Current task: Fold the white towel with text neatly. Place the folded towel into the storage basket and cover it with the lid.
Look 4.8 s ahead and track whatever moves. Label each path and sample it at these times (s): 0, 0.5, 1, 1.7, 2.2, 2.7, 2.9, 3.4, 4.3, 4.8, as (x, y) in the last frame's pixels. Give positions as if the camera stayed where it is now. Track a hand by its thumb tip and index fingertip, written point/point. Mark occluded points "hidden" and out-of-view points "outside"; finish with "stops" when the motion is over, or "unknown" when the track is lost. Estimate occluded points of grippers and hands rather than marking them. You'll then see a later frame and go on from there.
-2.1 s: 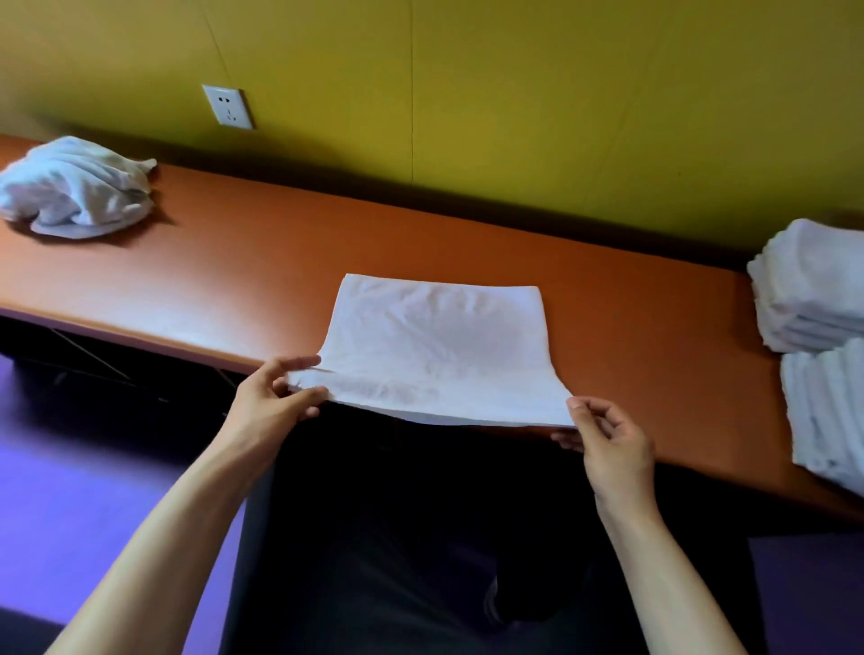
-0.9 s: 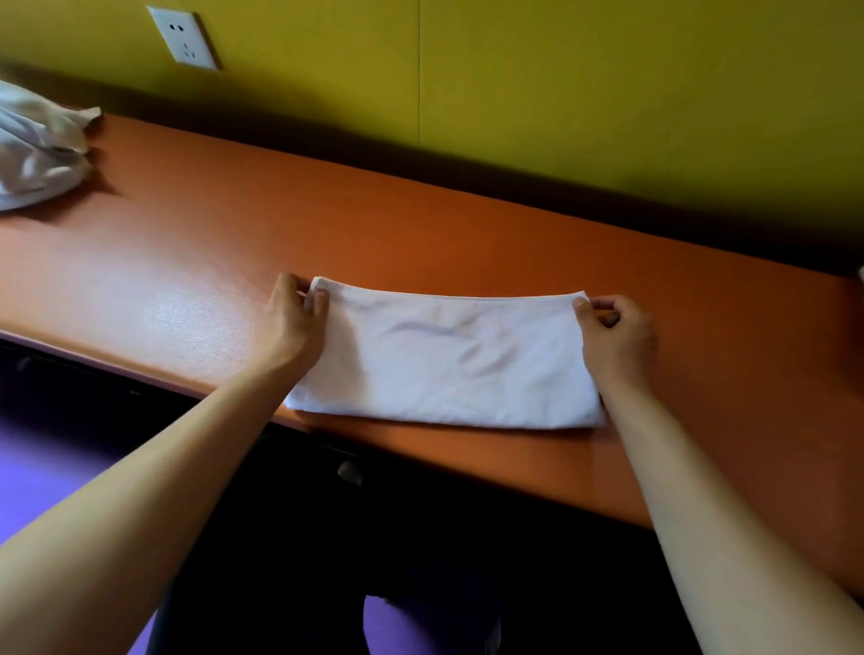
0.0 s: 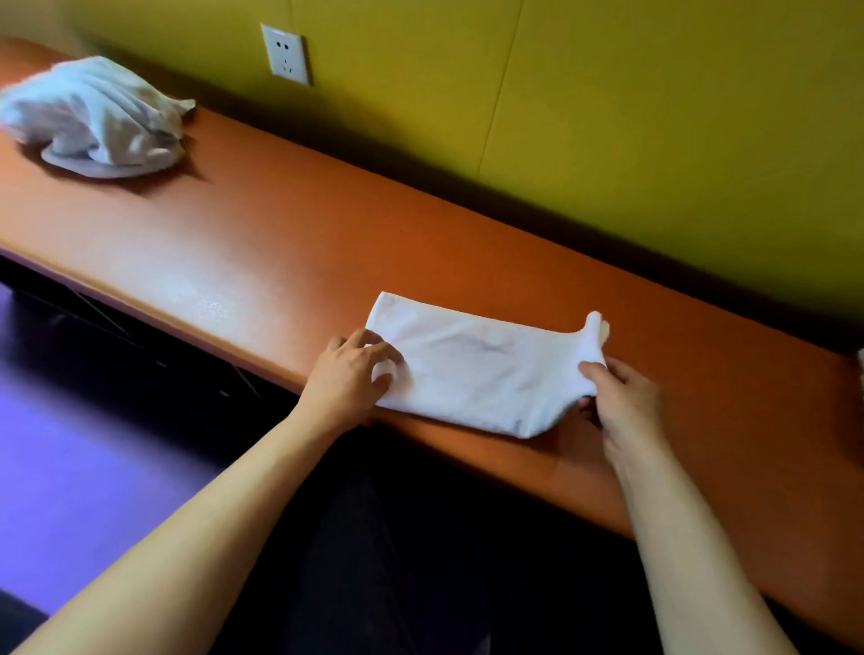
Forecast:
plain white towel: (479, 369) (417, 340) (414, 350) (539, 425) outside outside outside outside outside hidden
left hand: (387, 375)/(402, 359) (352, 345)/(364, 334) (369, 357)/(353, 352) (482, 427)/(448, 393) (731, 499)/(725, 422) outside outside outside (612, 544)/(598, 504) (336, 392)/(337, 366)
right hand: (579, 366)/(579, 352) (372, 344)/(369, 354) (477, 348)/(490, 346) (563, 405)/(570, 405) (780, 487)/(813, 466) outside outside outside (694, 535)/(687, 490) (421, 394)/(416, 361)

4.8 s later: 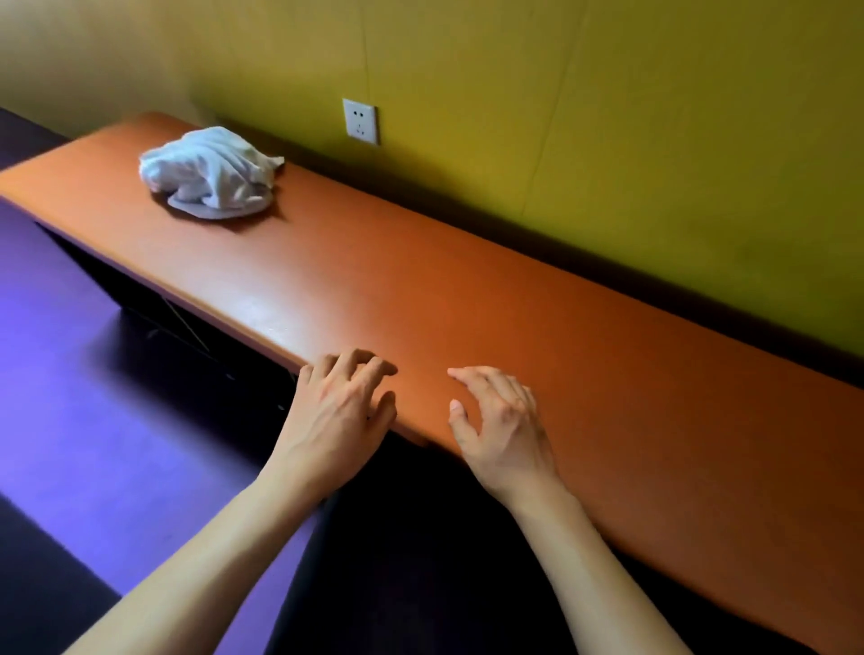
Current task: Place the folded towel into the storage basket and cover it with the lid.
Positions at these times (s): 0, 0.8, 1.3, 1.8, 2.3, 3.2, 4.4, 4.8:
white towel with embossed text: (212, 173) (212, 173) (224, 188) (235, 204) (307, 275) (528, 344) outside (718, 430)
left hand: (387, 397)/(389, 376) (287, 270)/(285, 265) unknown
right hand: (459, 405)/(455, 377) (327, 285)/(339, 254) (329, 280)/(343, 262) (328, 286)/(341, 259) (384, 308)/(390, 292) (750, 254)/(740, 243) unknown

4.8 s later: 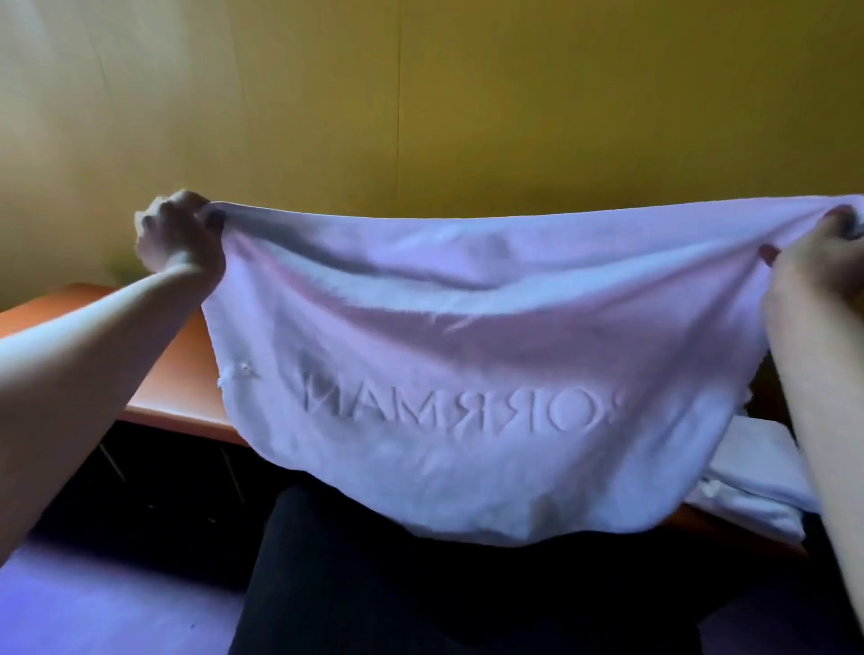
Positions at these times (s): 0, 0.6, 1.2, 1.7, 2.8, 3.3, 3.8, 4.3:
white towel with embossed text: (486, 371) (456, 381) (453, 387) (458, 414) (478, 393) (470, 388) (415, 369) (364, 374)
left hand: (208, 206)/(202, 207) (309, 287)/(305, 284) (352, 315)/(345, 311) (404, 354)/(404, 349) (591, 446)/(583, 445) (559, 411)/(549, 428) (402, 388)/(406, 392) (287, 402)/(293, 418)

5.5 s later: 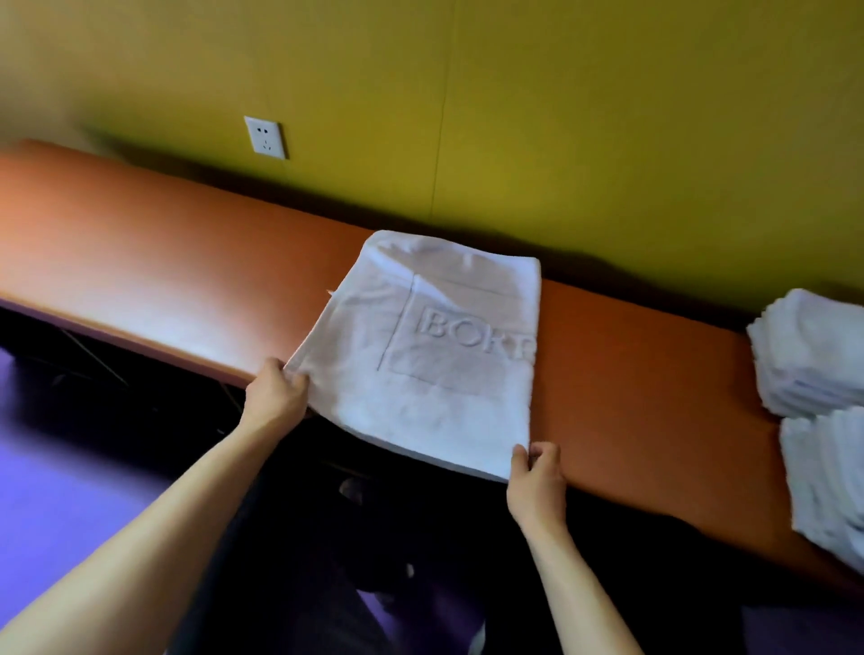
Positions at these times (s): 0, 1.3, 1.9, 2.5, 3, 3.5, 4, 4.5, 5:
white towel with embossed text: (435, 351) (465, 361) (457, 353) (458, 351) (427, 337) (392, 330) (414, 362) (464, 421) (602, 441)
left hand: (301, 373)/(291, 380) (350, 308)/(343, 336) (374, 294)/(358, 279) (405, 364)/(402, 339) (372, 359)/(361, 345) (333, 321)/(343, 343) (381, 373)/(371, 357) (414, 427)/(418, 404) (549, 416)/(536, 391)
right hand: (520, 448)/(527, 457) (588, 318)/(586, 321) (540, 297)/(544, 302) (551, 371)/(564, 386) (474, 299)/(474, 306) (361, 341)/(354, 338) (454, 365)/(466, 365) (498, 425)/(503, 425) (658, 450)/(654, 439)

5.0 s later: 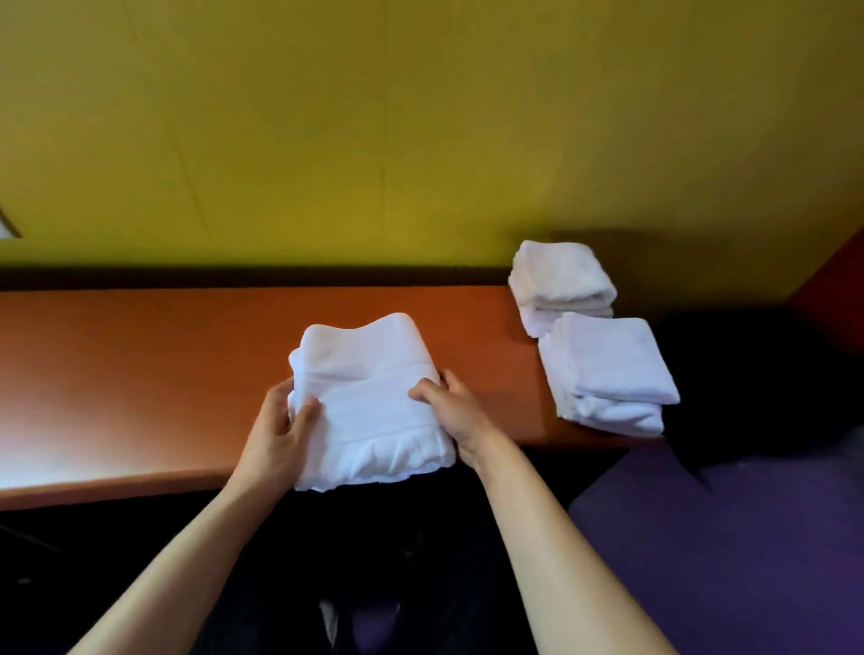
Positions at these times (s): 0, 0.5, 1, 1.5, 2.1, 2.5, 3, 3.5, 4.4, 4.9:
white towel with embossed text: (370, 402) (503, 365) (607, 327) (666, 340) (645, 342) (635, 340) (635, 345) (628, 345) (644, 359) (751, 296)
stack of folded white towels: (605, 378) (605, 378) hidden hidden hidden hidden hidden (597, 398) (620, 405) (717, 337)
left hand: (314, 399)/(306, 382) (466, 347)/(454, 321) (574, 290)/(582, 272) (629, 302)/(618, 283) (603, 347)/(583, 323) (599, 351)/(575, 317) (613, 358)/(609, 336) (617, 355)/(603, 335) (634, 371)/(616, 350) (744, 300)/(727, 280)
right hand: (411, 392)/(414, 385) (541, 339)/(545, 337) (650, 332)/(651, 326) (719, 338)/(728, 341) (678, 333)/(687, 313) (659, 322)/(668, 308) (656, 349)/(641, 335) (640, 353)/(634, 332) (662, 367)/(653, 353) (771, 307)/(762, 293)

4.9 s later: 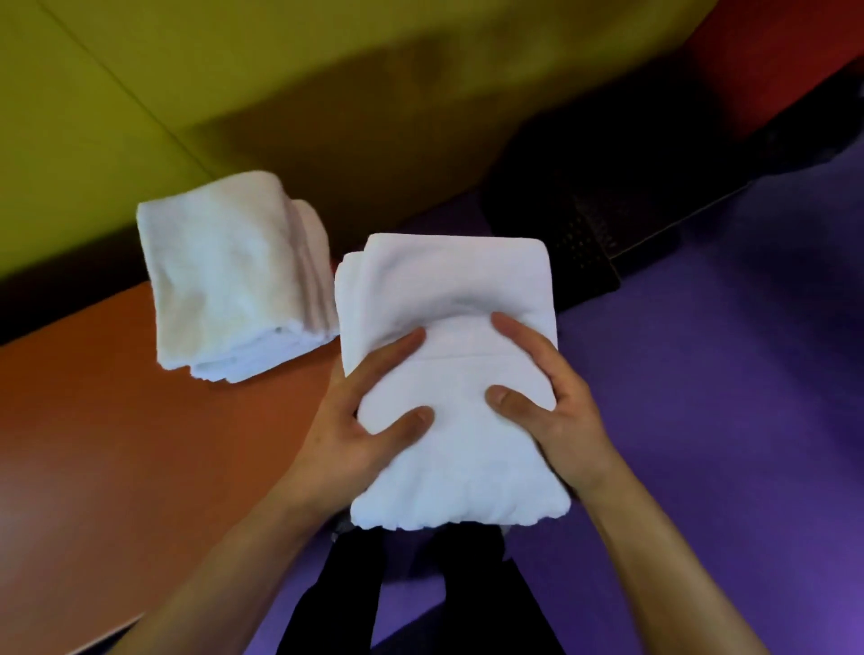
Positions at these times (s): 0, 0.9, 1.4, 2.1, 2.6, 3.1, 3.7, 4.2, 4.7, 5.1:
white towel with embossed text: (454, 378) (747, 151) (676, 158) (636, 179) (644, 174) stops
stack of folded white towels: (448, 384) (737, 160) (671, 164) (633, 184) (641, 179) stops
stack of folded white towels: (236, 274) (236, 274) (236, 274) (236, 274) (236, 274) (236, 274) (236, 274) (236, 274) (279, 269) (312, 276)
left hand: (431, 410)/(420, 339) (782, 133)/(747, 103) (691, 149)/(669, 134) (658, 185)/(637, 166) (683, 170)/(670, 152) (703, 123)/(675, 105) (527, 227)/(491, 213) (244, 298)/(231, 261) (258, 291)/(222, 265) (325, 289)/(264, 276)
right hand: (488, 391)/(497, 323) (808, 127)/(805, 83) (702, 140)/(694, 119) (662, 173)/(653, 147) (692, 151)/(683, 125) (734, 70)/(715, 39) (519, 161)/(486, 136) (321, 240)/(299, 205) (283, 276)/(279, 214) (333, 260)/(308, 214)

